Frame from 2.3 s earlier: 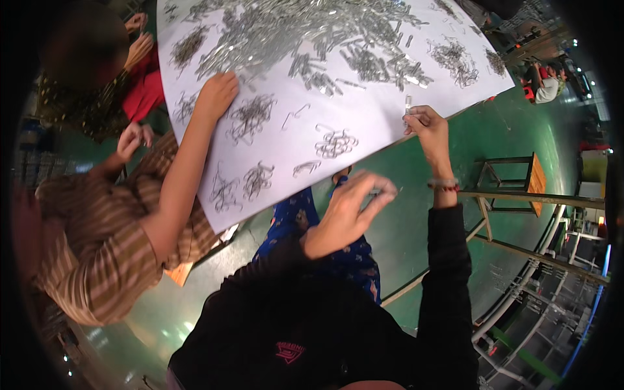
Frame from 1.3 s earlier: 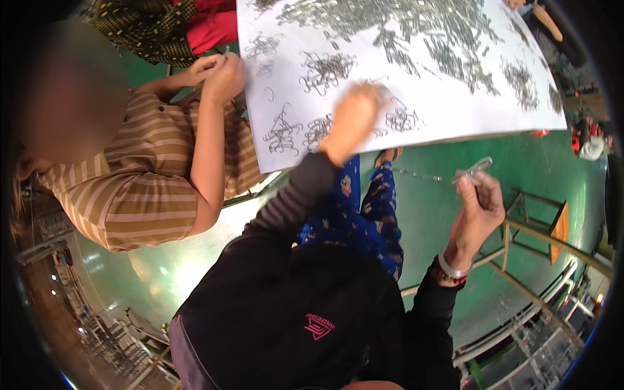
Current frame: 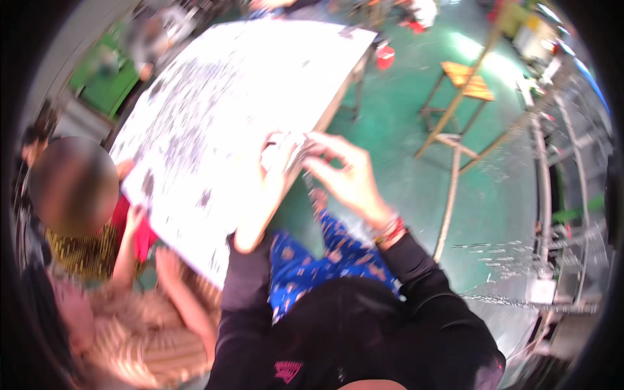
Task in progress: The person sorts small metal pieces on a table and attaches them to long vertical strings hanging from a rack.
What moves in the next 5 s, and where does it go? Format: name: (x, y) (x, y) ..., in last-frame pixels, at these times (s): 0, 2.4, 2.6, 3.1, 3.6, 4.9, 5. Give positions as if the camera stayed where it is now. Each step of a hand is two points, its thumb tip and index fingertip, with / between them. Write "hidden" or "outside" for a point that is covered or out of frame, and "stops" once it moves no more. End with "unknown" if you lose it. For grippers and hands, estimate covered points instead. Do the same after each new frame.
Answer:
left hand: (291, 143)/(288, 133) (313, 242)/(316, 241) (338, 245)/(337, 250) (211, 225)/(211, 224) (206, 205)/(205, 205) (245, 200)/(244, 200) (247, 199)/(246, 200)

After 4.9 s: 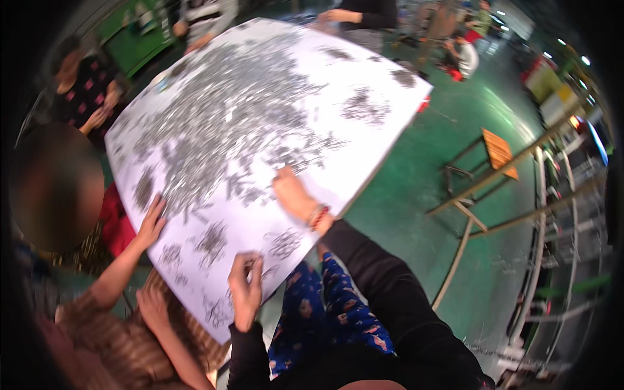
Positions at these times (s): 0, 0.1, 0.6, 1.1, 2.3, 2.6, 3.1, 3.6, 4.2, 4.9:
chain of metal clips and hooks: hidden hidden (309, 269) (302, 276) (318, 257) (315, 270) (328, 275) (354, 280) (373, 288) (356, 282)
left hand: (259, 261)/(258, 260) (265, 266)/(263, 265) (302, 270)/(300, 264) (300, 277)/(302, 274) (313, 273)/(311, 267) (314, 289)/(309, 279) (215, 255)/(212, 257) (205, 228)/(207, 223) (236, 237)/(235, 235) (343, 291)/(344, 283)
right hand: (280, 189)/(279, 185) (286, 192)/(283, 188) (308, 272)/(307, 265) (340, 207)/(334, 201) (321, 255)/(323, 240) (318, 270)/(319, 256) (332, 276)/(333, 264) (357, 282)/(360, 268) (377, 289)/(381, 278) (356, 293)/(359, 279)

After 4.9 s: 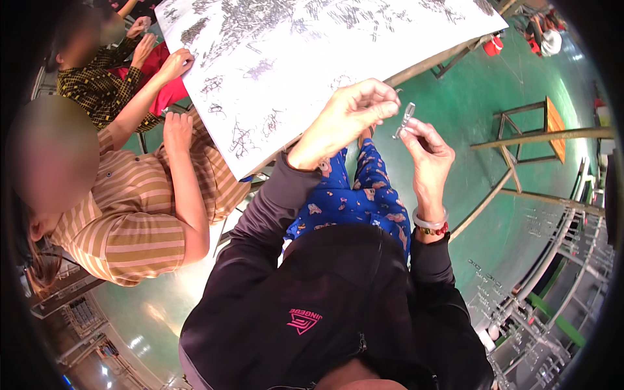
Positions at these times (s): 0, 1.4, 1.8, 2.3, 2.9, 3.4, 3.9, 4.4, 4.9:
chain of metal clips and hooks: (404, 122) (405, 72) (413, 91) (399, 114) (390, 108) (381, 121) (372, 115) (372, 126) (386, 86)
left hand: (393, 108)/(395, 105) (386, 109)/(383, 103) (395, 109)/(394, 102) (272, 81)/(269, 82) (256, 62)/(257, 61) (343, 81)/(345, 80) (372, 101)/(373, 98) (374, 124)/(374, 124) (381, 112)/(380, 110)
right hand: (402, 134)/(408, 119) (403, 72)/(404, 63) (415, 88)/(422, 79) (402, 111)/(409, 104) (395, 101)/(402, 94) (380, 119)/(385, 112) (368, 128)/(373, 120) (388, 37)/(384, 28) (391, 86)/(390, 83)

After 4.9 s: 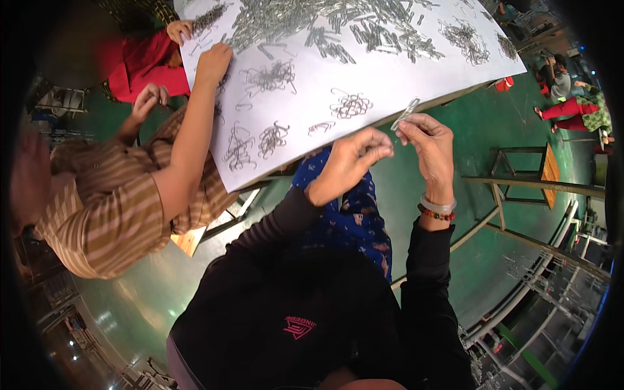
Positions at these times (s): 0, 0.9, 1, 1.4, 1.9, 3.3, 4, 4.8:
chain of metal clips and hooks: (398, 123) (392, 146) (391, 143) (397, 155) (406, 158) (410, 151) (404, 165) (394, 167)
left hand: (388, 150)/(387, 147) (287, 80)/(294, 78) (286, 85)/(288, 85) (269, 46)/(266, 42) (264, 66)/(256, 66) (414, 153)/(411, 150) (406, 168)/(404, 163) (399, 170)/(398, 167)
right hand: (403, 124)/(402, 120) (394, 150)/(399, 145) (394, 148)/(399, 142) (401, 155)/(405, 150) (406, 164)/(411, 160) (462, 123)/(453, 108) (383, 54)/(381, 49) (389, 80)/(391, 75)

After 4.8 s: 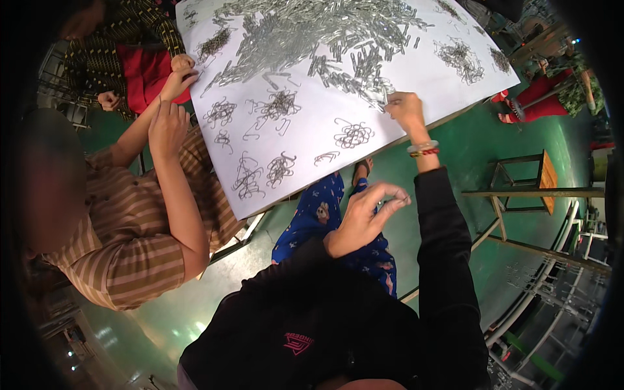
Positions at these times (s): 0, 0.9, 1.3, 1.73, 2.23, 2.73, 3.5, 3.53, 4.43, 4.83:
chain of metal clips and hooks: (395, 200) (410, 195) (396, 214) (408, 217) (404, 213) (405, 212) (403, 196) (404, 196) (418, 186) (400, 197)
left hand: (400, 202)/(399, 199) (394, 214)/(391, 201) (275, 125)/(273, 125) (259, 138)/(257, 138) (282, 122)/(278, 123) (407, 201)/(408, 196) (411, 196)/(410, 193) (411, 197)/(410, 193) (404, 192)/(399, 186) (293, 140)/(289, 129)
right hand: (387, 107)/(388, 101) (415, 192)/(422, 182) (400, 213)/(409, 203) (417, 211)/(426, 202) (410, 208)/(419, 199) (405, 212)/(411, 202) (406, 130)/(406, 121) (401, 124)/(399, 115) (424, 183)/(432, 170) (421, 188)/(428, 178)

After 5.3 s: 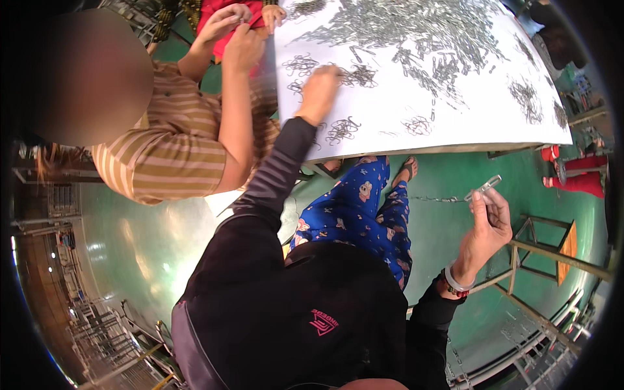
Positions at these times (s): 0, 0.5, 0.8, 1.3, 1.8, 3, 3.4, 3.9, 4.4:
chain of metal clips and hooks: (462, 199) (460, 198) (465, 199) (466, 182) (493, 164) (475, 159) (482, 155) (461, 183) (465, 195)
left hand: (342, 82)/(341, 78) (354, 86)/(352, 83) (322, 84)/(322, 84) (476, 154)/(476, 148) (501, 151)/(500, 145) (463, 169)/(462, 167) (467, 171)/(467, 166) (375, 102)/(374, 94) (358, 94)/(357, 94)
right hand: (476, 194)/(485, 187) (477, 193)/(483, 188) (475, 197)/(484, 192) (478, 180)/(489, 171) (484, 169)/(495, 159) (482, 152)/(486, 144) (492, 159)/(497, 153) (485, 177)/(494, 172) (486, 192)/(496, 186)

